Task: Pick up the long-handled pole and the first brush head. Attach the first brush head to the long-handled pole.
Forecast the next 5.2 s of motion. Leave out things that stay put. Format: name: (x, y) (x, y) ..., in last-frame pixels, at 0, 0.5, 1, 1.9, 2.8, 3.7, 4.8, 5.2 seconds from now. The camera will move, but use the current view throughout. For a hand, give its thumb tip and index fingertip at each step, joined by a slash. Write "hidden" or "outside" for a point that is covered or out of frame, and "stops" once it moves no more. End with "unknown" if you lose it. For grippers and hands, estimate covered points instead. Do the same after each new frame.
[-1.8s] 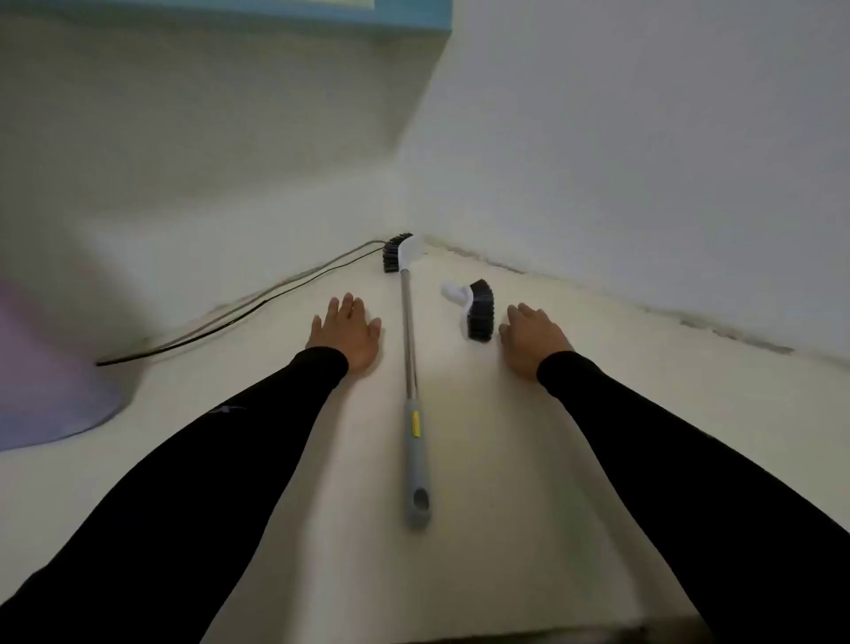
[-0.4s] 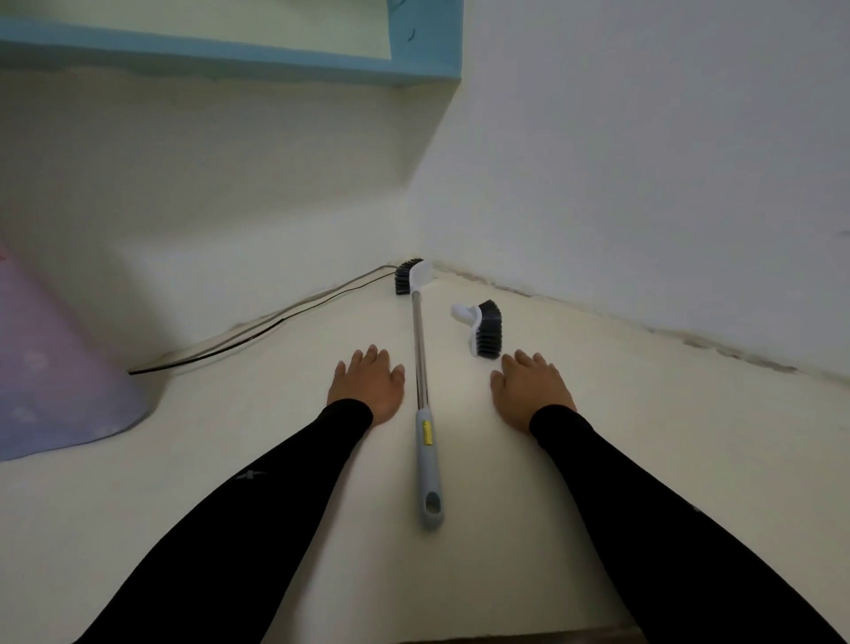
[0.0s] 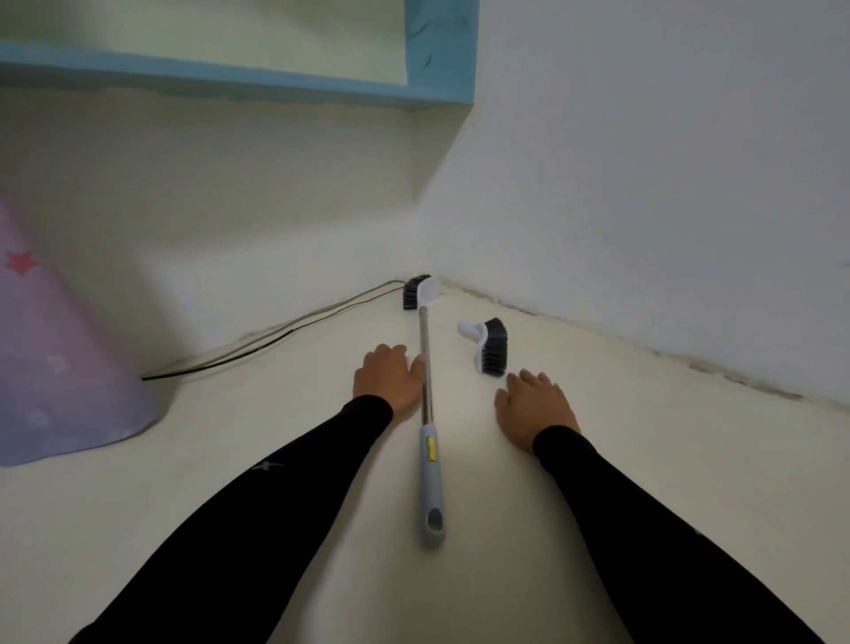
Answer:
metal pole with gray grip: (428, 410) (427, 414) (362, 404) (265, 427) (241, 413) (238, 414) (259, 406) (255, 413)
flat white brush head with black bristles: (422, 291) (424, 290) (419, 261) (504, 301) (503, 370) (480, 376) (493, 373) (494, 372)
left hand: (419, 356)/(403, 354) (434, 362)/(420, 360) (393, 337)/(388, 351) (373, 394)/(373, 370) (366, 398)/(371, 392) (391, 402)/(386, 404) (405, 389)/(408, 385) (409, 387)/(397, 400)
right hand: (506, 389)/(513, 395) (506, 390)/(513, 398) (504, 390)/(514, 401) (522, 329)/(519, 342) (517, 349)/(520, 367) (486, 355)/(496, 371) (504, 356)/(508, 368) (506, 355)/(508, 365)

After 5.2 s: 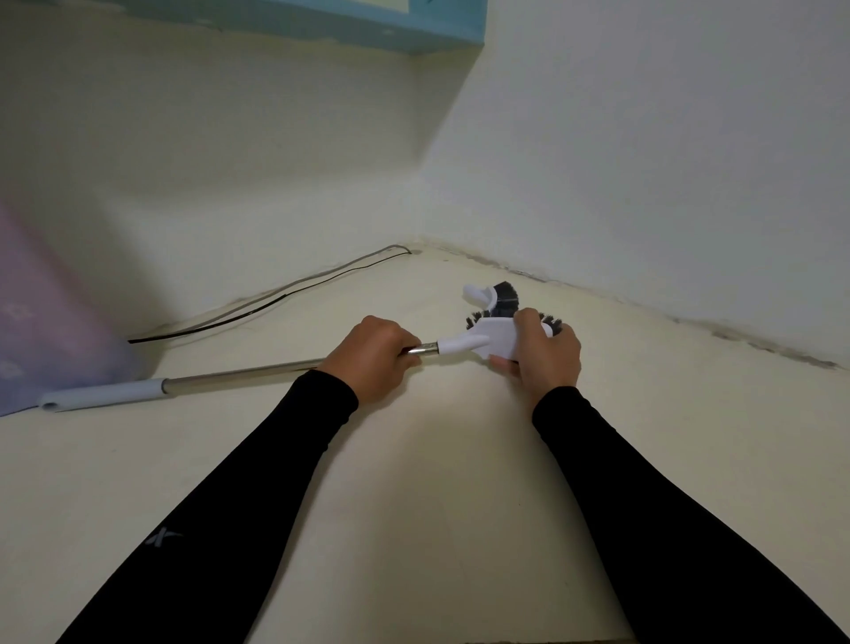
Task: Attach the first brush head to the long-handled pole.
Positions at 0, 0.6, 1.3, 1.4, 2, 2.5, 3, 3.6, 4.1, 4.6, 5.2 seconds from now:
metal pole with gray grip: (243, 376) (251, 368) (257, 363) (259, 362) (262, 362) (263, 362) (266, 360) (251, 363) (267, 357) (272, 356) (276, 357)
left hand: (413, 351)/(400, 365) (381, 358)/(396, 348) (391, 354)/(394, 362) (395, 355)/(406, 348) (401, 355)/(407, 353) (401, 350)/(395, 361) (429, 360)/(423, 342) (407, 354)/(397, 361) (399, 345)/(412, 340) (411, 345)/(418, 334) (400, 350)/(409, 338)
right hand: (520, 316)/(520, 329) (523, 313)/(525, 330) (526, 314)/(529, 329) (527, 315)/(530, 331) (525, 316)/(529, 333) (531, 317)/(529, 331) (533, 309)/(539, 330) (524, 315)/(523, 327) (534, 313)/(535, 330) stops

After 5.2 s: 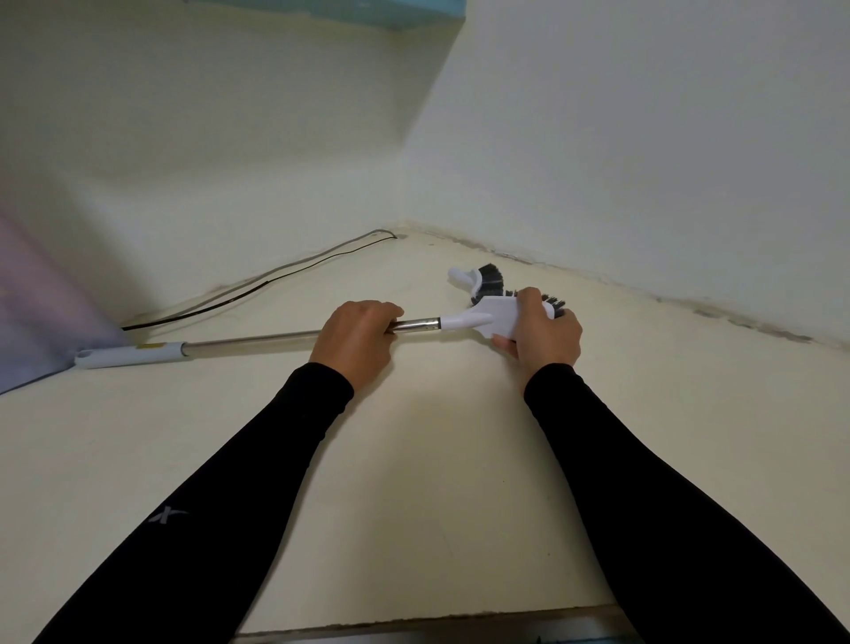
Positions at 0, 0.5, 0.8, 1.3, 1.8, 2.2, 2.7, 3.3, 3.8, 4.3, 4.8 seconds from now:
left hand: (385, 333)/(394, 321) (379, 332)/(381, 344) (387, 336)/(400, 335) (384, 332)/(391, 332) (388, 340)/(401, 313) (384, 335)/(386, 331) (392, 337)/(403, 325) (390, 335)/(396, 333) (397, 327)/(400, 328) (392, 333)/(409, 307) (398, 328)/(403, 322)

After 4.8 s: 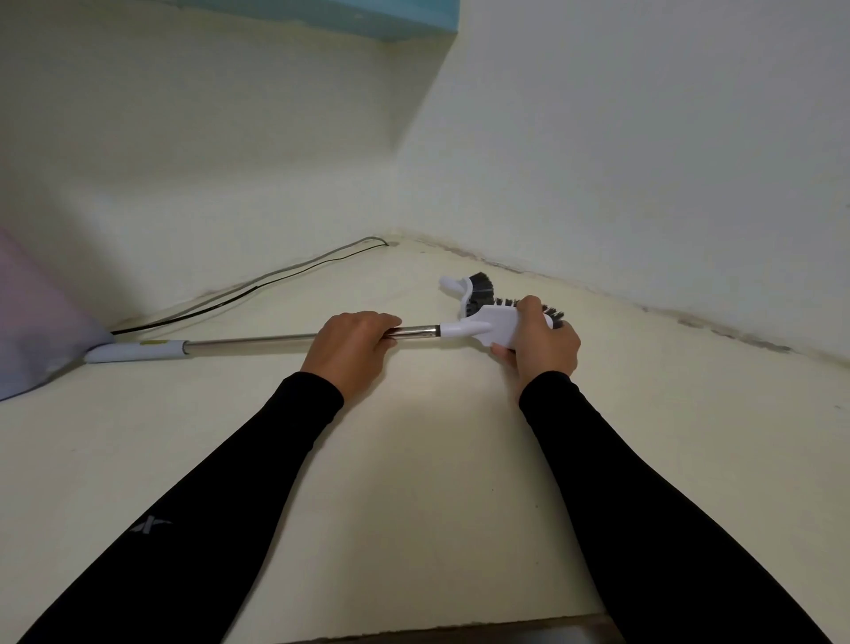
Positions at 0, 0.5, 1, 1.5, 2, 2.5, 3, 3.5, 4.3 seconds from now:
left hand: (388, 335)/(393, 329) (392, 351)/(399, 319) (381, 340)/(381, 339) (387, 349)/(400, 316) (385, 336)/(394, 322) (381, 342)/(392, 317) (378, 340)/(381, 342) (383, 344)/(397, 324) (392, 351)/(397, 320)

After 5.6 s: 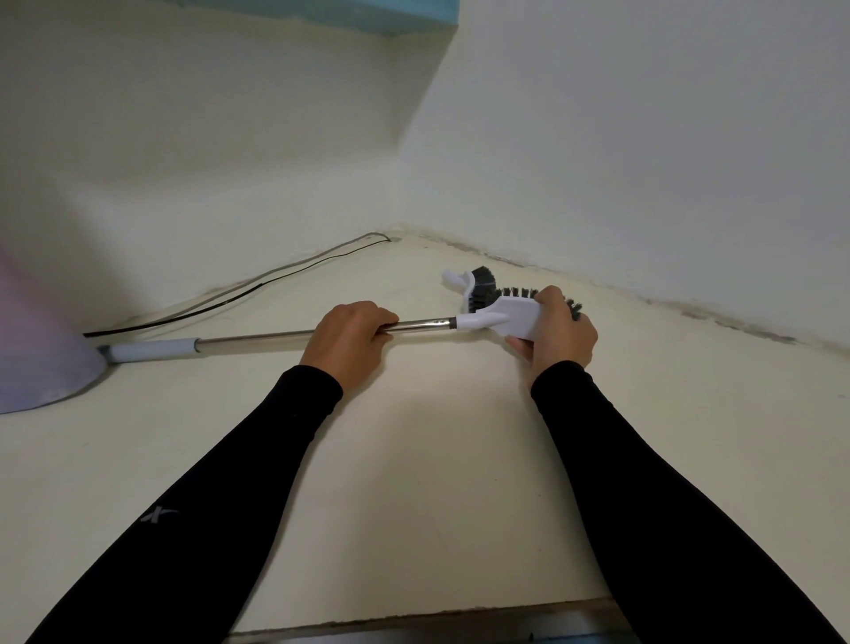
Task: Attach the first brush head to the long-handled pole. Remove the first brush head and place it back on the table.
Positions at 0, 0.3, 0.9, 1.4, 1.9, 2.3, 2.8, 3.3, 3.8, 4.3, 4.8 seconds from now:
metal pole with gray grip: (272, 339) (275, 337) (272, 340) (281, 333) (284, 335) (280, 336) (284, 330) (318, 343) (372, 361) (396, 368) (409, 380)
flat white brush head with black bristles: (523, 316) (525, 317) (526, 316) (529, 314) (531, 315) (530, 314) (537, 312) (534, 304) (527, 296) (516, 301) (513, 303)
left hand: (384, 335)/(388, 329) (385, 333)/(386, 333) (375, 338)/(388, 321) (381, 329)/(389, 308) (392, 337)/(393, 324) (374, 332)/(385, 317) (376, 325)/(384, 320) (414, 345)/(427, 337) (458, 363)/(483, 348) (487, 369)/(495, 367) (472, 341)/(448, 335)
right hand: (541, 295)/(537, 309) (540, 294)/(537, 310) (541, 295)/(537, 308) (546, 295)/(541, 308) (549, 295)/(546, 309) (548, 295)/(543, 307) (554, 294)/(551, 307) (555, 287)/(553, 300) (553, 279)/(552, 292) (536, 283)/(536, 295) (529, 286)/(529, 296)

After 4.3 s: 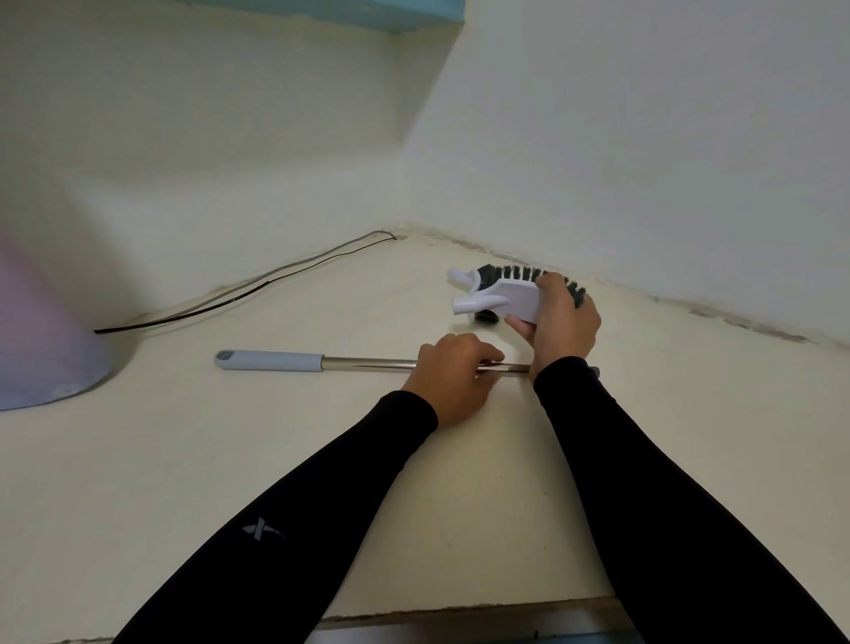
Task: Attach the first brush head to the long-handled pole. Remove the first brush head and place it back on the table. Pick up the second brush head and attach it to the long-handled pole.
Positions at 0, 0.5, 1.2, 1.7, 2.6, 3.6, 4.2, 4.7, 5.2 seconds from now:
metal pole with gray grip: (401, 365) (417, 378) stops
flat white brush head with black bristles: (522, 299) (519, 301) (505, 302) (498, 300) (400, 264) (387, 272) (389, 275) (381, 272) (381, 272)
left hand: (493, 367)/(501, 365) (477, 338)/(453, 333) (444, 320)/(445, 306) (440, 315)/(439, 307) (353, 274)/(348, 267) (349, 287)/(346, 278) (345, 290)/(339, 276) (425, 281)/(424, 264) (456, 318)/(455, 294)
right hand: (542, 280)/(542, 292) (535, 284)/(535, 294) (517, 282)/(523, 290) (510, 278)/(514, 287) (405, 268)/(441, 253) (393, 281)/(400, 279) (397, 282)/(402, 280) (451, 267)/(467, 253) (495, 307)/(518, 280)

